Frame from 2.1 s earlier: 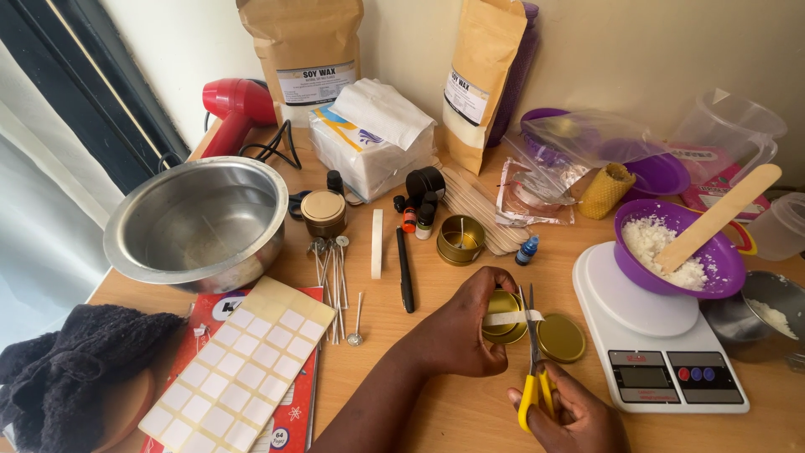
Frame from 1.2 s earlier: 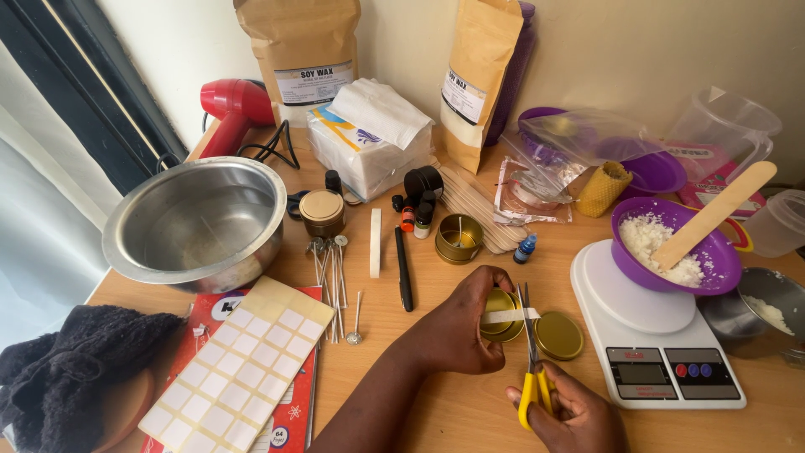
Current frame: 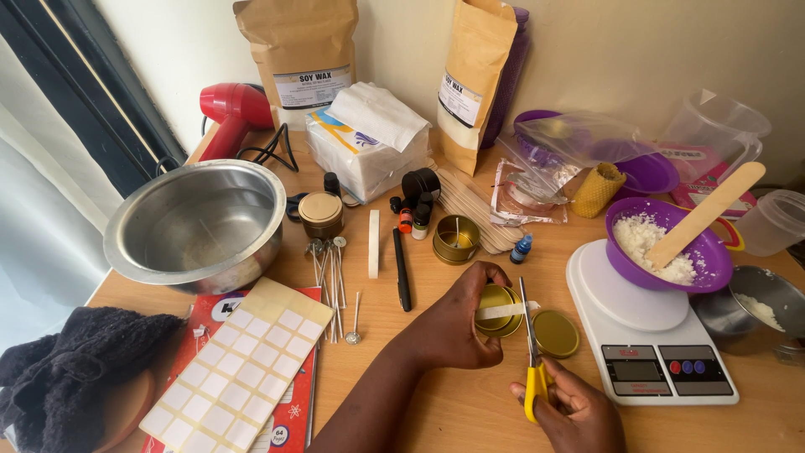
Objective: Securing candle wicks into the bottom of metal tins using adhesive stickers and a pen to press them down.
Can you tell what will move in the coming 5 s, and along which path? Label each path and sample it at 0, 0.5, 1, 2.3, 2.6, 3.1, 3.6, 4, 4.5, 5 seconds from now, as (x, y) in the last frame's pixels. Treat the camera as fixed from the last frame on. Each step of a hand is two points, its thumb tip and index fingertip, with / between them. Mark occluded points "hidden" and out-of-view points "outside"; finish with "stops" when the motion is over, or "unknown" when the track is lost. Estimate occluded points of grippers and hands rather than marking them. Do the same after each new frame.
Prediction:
yellow-handled scissors: (533, 359) (557, 357) (565, 363) (533, 390) (532, 390) (530, 387) (532, 388) (539, 390) (413, 419) (265, 386)
gold metal tin with tape strip: (497, 311) (490, 301) (499, 339) (495, 345) stops
small white tape offcut: (533, 306) hidden hidden (465, 255) (462, 253) (457, 250) (470, 260) hidden hidden hidden
left hand: (495, 344)/(504, 292) (488, 331)/(496, 280) (505, 368)/(508, 304) (463, 255)/(469, 247) (425, 246)/(433, 269) (458, 252)/(461, 253) (472, 263)/(462, 267) (375, 323)/(393, 323) (186, 350)/(167, 336) (153, 360)/(165, 327)
right hand: (515, 392)/(536, 354) (544, 385)/(536, 361) (550, 400)/(541, 365) (535, 444)/(511, 400) (534, 443)/(511, 400) (533, 441)/(510, 399) (533, 441)/(511, 397) (543, 429)/(518, 394) (438, 429)/(415, 391) (291, 384)/(295, 383)

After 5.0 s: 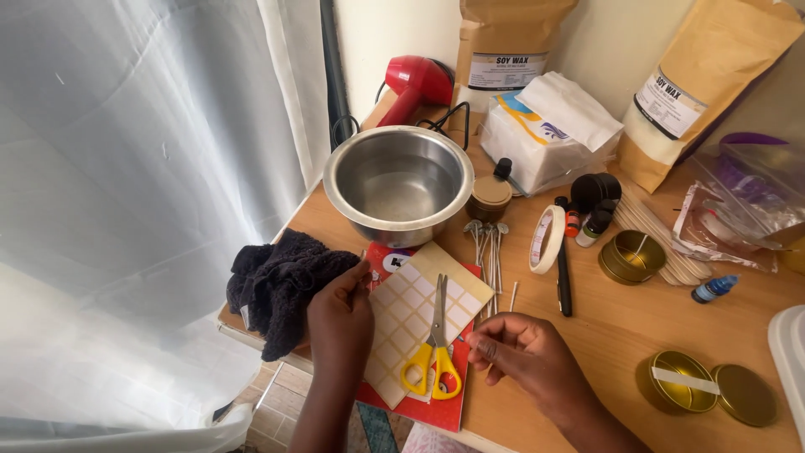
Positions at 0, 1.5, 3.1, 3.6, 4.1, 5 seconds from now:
gold metal tin with tape strip: (678, 383) (678, 383) (678, 383) (678, 383) (678, 383) (709, 281)
black pen: (563, 276) (563, 276) (584, 363) (645, 433) outside (750, 264)
left hand: (359, 288)/(369, 263) (364, 257)/(384, 235) (619, 381)/(602, 398) (627, 419)/(607, 439) (605, 380)/(618, 429) (718, 318)/(720, 244)
right hand: (473, 347)/(470, 347) (483, 364)/(482, 379) (614, 402)/(614, 399) (673, 427)/(641, 438) outside (681, 298)/(744, 254)

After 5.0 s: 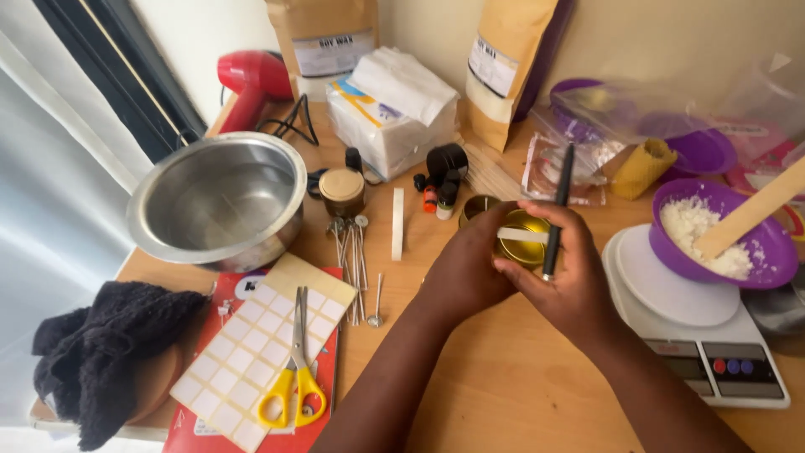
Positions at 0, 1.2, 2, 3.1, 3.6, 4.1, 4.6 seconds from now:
black pen: (558, 211) (579, 295) (569, 297) (568, 295) (569, 296) (572, 295) (619, 275)
right hand: (494, 264)/(532, 210) (524, 263)/(530, 249) (512, 266)/(518, 259) (512, 265)/(517, 259) (514, 265)/(517, 257) (517, 264)/(523, 257) (567, 239)/(569, 228)

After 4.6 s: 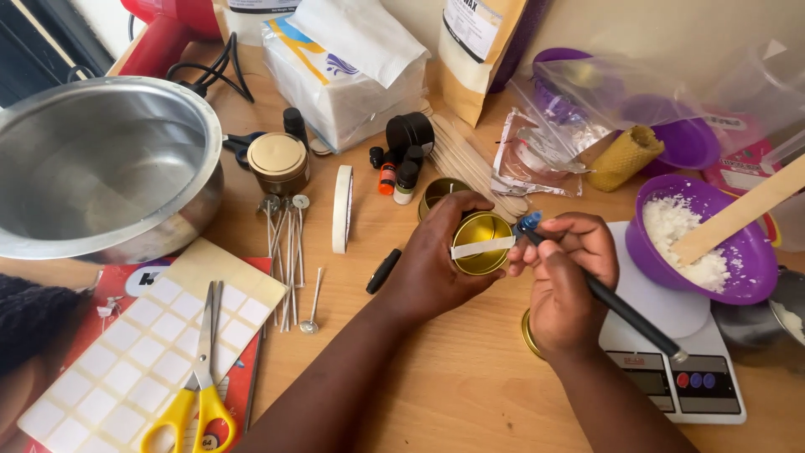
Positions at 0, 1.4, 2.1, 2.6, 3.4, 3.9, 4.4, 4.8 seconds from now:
left hand: (492, 273)/(488, 206) (478, 265)/(494, 205) stops
right hand: (545, 246)/(548, 232) (527, 258)/(536, 260) (528, 257)/(536, 260) (526, 255)/(534, 257) (525, 256)/(534, 257) stops

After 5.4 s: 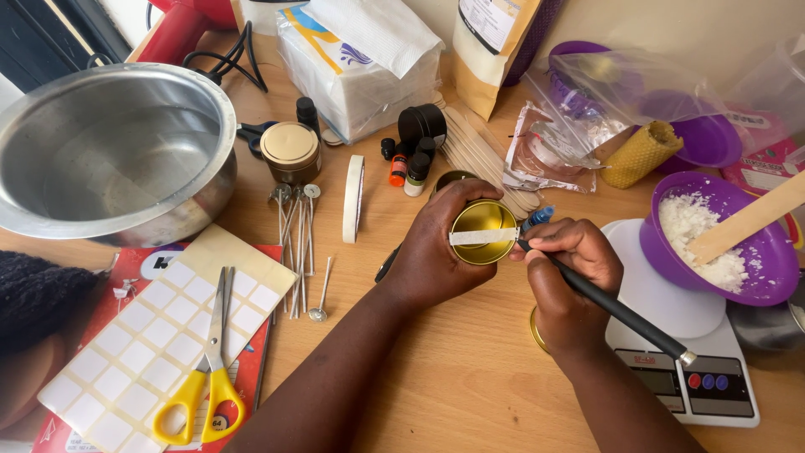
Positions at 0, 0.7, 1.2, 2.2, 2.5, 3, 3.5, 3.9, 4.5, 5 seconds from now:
black pen: (605, 301) (612, 305) (550, 325) (545, 311) stops
left hand: (486, 253)/(501, 191) (486, 251)/(498, 190) (511, 253)/(501, 193) stops
right hand: (531, 252)/(539, 254) (537, 254)/(547, 255) (482, 275)/(495, 270) (484, 264)/(494, 256) (483, 262)/(493, 254) (483, 262)/(493, 254) (484, 263)/(496, 259) stops

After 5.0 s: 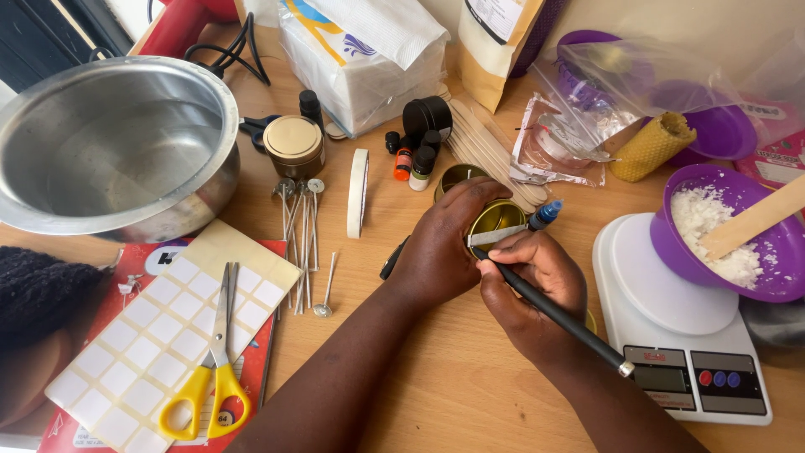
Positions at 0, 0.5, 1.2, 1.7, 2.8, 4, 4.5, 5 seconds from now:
gold metal tin with tape strip: (497, 230) (496, 229) (497, 229) (494, 223) (474, 194) (495, 211) (468, 194) (467, 193)
black pen: (552, 312) (551, 310) (552, 304) (566, 315) (501, 272) (500, 286) (501, 273) (607, 268)
left hand: (512, 245)/(510, 192) (510, 243)/(510, 190) (508, 244)/(510, 190) (514, 248)/(503, 184) (481, 223)/(471, 149) (497, 228)/(506, 172) (484, 220)/(464, 157) (481, 217)/(463, 156)
right hand: (485, 261)/(497, 257) (488, 261)/(499, 255) (491, 257)/(502, 251) (507, 259)/(522, 251) (489, 260)/(536, 293) (533, 215)/(525, 219) (486, 277)/(517, 305) (546, 234)/(562, 239)

